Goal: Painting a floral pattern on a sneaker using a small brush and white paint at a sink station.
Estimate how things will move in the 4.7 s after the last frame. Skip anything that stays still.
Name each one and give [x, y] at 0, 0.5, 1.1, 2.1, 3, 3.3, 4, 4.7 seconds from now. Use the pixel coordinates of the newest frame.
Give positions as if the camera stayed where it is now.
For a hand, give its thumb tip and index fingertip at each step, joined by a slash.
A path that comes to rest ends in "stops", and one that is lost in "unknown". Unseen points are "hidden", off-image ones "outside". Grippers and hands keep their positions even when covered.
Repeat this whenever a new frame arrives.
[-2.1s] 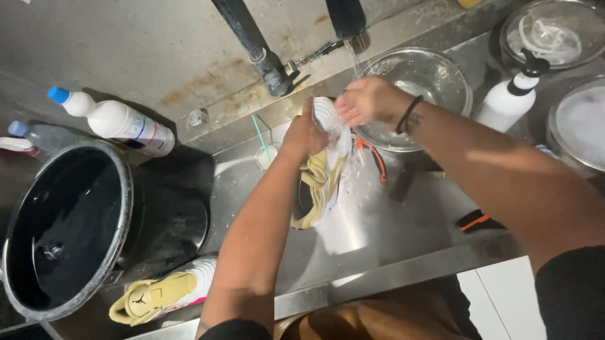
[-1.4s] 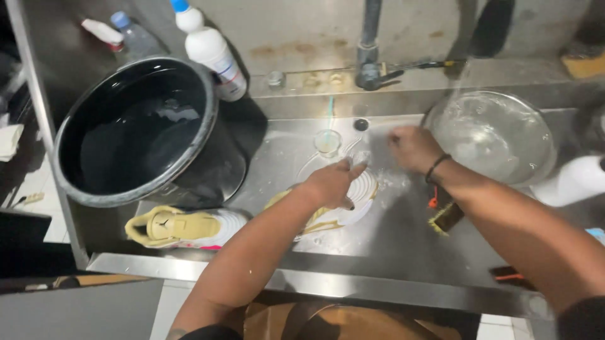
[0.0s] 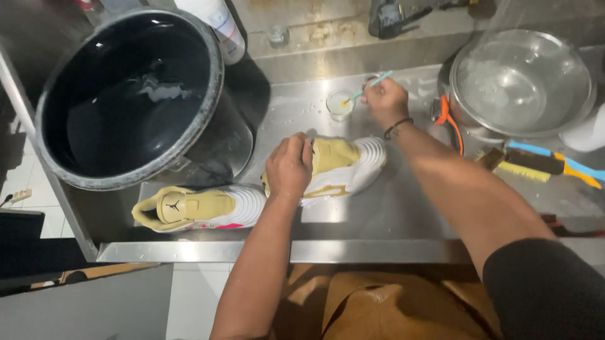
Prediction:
yellow and white sneaker: [331, 167] [334, 168] [330, 167] [324, 152] [329, 162] [330, 160] [333, 154] [332, 155]
small teal paintbrush: [367, 88] [365, 98] [365, 98] [357, 108] [384, 92] [407, 134] [390, 149] [400, 142]
left hand: [308, 141]/[302, 139] [311, 145]/[291, 143] [323, 181]/[300, 141] [321, 163]/[297, 126] [317, 157]/[299, 127] [317, 157]/[300, 123] [319, 151]/[303, 122] [318, 151]/[302, 123]
right hand: [363, 89]/[365, 92] [357, 109]/[363, 97] [358, 179]/[353, 150] [352, 116]/[349, 106] [387, 90]/[384, 85] [414, 127]/[409, 131] [393, 143]/[394, 144] [405, 138]/[405, 134]

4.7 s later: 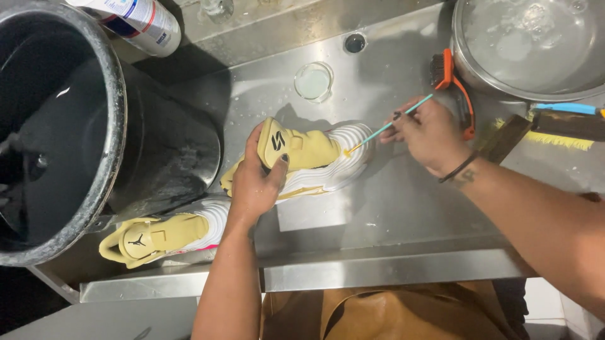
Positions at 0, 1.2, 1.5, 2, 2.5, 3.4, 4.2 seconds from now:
small teal paintbrush: [389, 125] [372, 139] [372, 138] [367, 145] [336, 60] [366, 139] [363, 144]
right hand: [395, 118]/[395, 113] [374, 133]/[375, 129] [374, 131]/[372, 128] [371, 139]/[368, 138] [338, 50]/[337, 55] [367, 129]/[369, 127] [366, 128]/[367, 135]

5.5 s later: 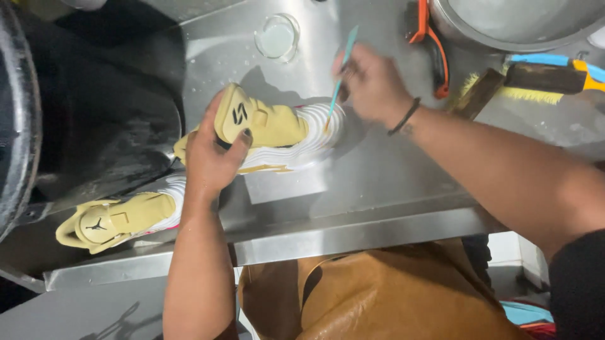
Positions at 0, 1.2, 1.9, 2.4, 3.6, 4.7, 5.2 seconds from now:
yellow and white sneaker: [267, 134] [240, 116] [241, 115] stops
small teal paintbrush: [340, 78] [326, 95] [311, 165] [316, 158] [307, 168] [313, 134] [315, 6]
left hand: [242, 135]/[224, 92] [220, 101]/[201, 112] [219, 99]/[208, 109] [218, 99]/[209, 109] [226, 93]/[206, 90] [223, 93]/[208, 86] [220, 95]/[198, 86]
right hand: [339, 63]/[337, 71] [316, 96]/[325, 94] [305, 174]/[310, 172] [311, 167]/[315, 164] [320, 183]/[305, 174] [306, 138]/[309, 139] [312, 7]/[309, 2]

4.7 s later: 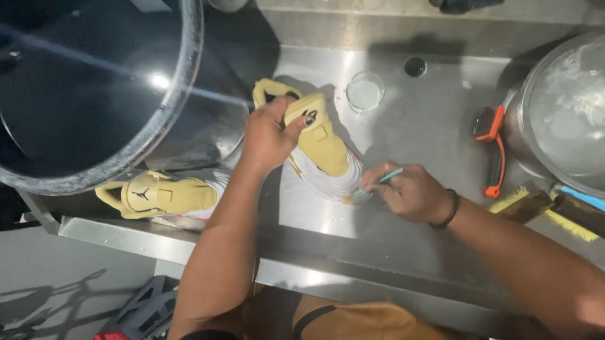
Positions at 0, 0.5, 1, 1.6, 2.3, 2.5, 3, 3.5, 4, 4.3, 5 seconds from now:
small teal paintbrush: [374, 184] [417, 80] [384, 165] [364, 176] [339, 178] [344, 179] [339, 183] [332, 189] [327, 216] [325, 220] [316, 212]
right hand: [367, 185]/[368, 187] [413, 79]/[414, 75] [390, 162]/[384, 165] [365, 173]/[359, 178] [335, 179]/[335, 181] [339, 179]/[341, 180] [338, 181]/[334, 186] [334, 189]/[325, 194] [322, 229]/[325, 223] [317, 235]/[325, 229] [310, 230]/[316, 227]

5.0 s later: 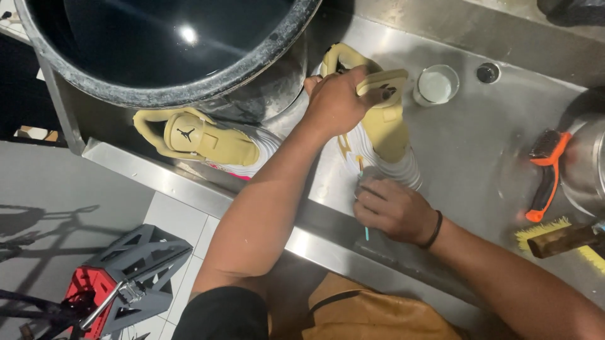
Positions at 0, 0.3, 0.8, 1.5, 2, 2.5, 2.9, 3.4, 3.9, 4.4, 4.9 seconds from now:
small teal paintbrush: [363, 196] [358, 194] [363, 206] [493, 120] [513, 95] [403, 162] [403, 180] [400, 193] [403, 193] [401, 195] [388, 195]
right hand: [354, 213]/[359, 211] [347, 210]/[353, 210] [351, 216]/[357, 215] [485, 110]/[476, 114] [513, 86]/[526, 89] [402, 159]/[399, 161] [391, 180]/[395, 181] [389, 197]/[396, 197] [389, 196]/[398, 197] [388, 197]/[397, 199] [377, 203]/[385, 206]

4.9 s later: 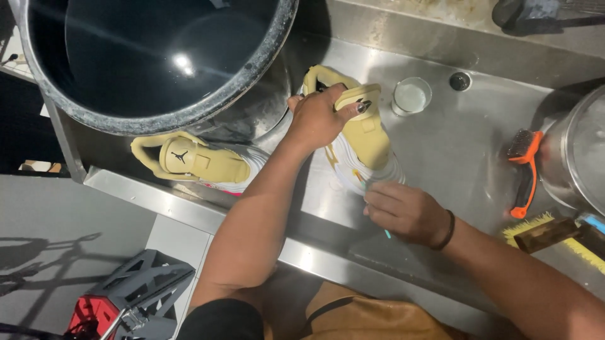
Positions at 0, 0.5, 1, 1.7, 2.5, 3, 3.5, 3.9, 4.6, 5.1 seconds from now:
yellow and white sneaker: [357, 131] [359, 132] [359, 133] [358, 135] [359, 137] [360, 137] [365, 139] [358, 139] [366, 139] [366, 141]
small teal paintbrush: [372, 204] [366, 205] [358, 203] [466, 119] [402, 159] [394, 173] [418, 167] [423, 164] [424, 167] [427, 157]
right hand: [362, 212]/[371, 214] [354, 214]/[369, 217] [349, 213]/[360, 217] [463, 106]/[462, 113] [396, 155]/[397, 157] [390, 168]/[391, 170] [419, 165]/[412, 167] [416, 165]/[414, 165] [421, 163]/[417, 165] [427, 153]/[420, 148]

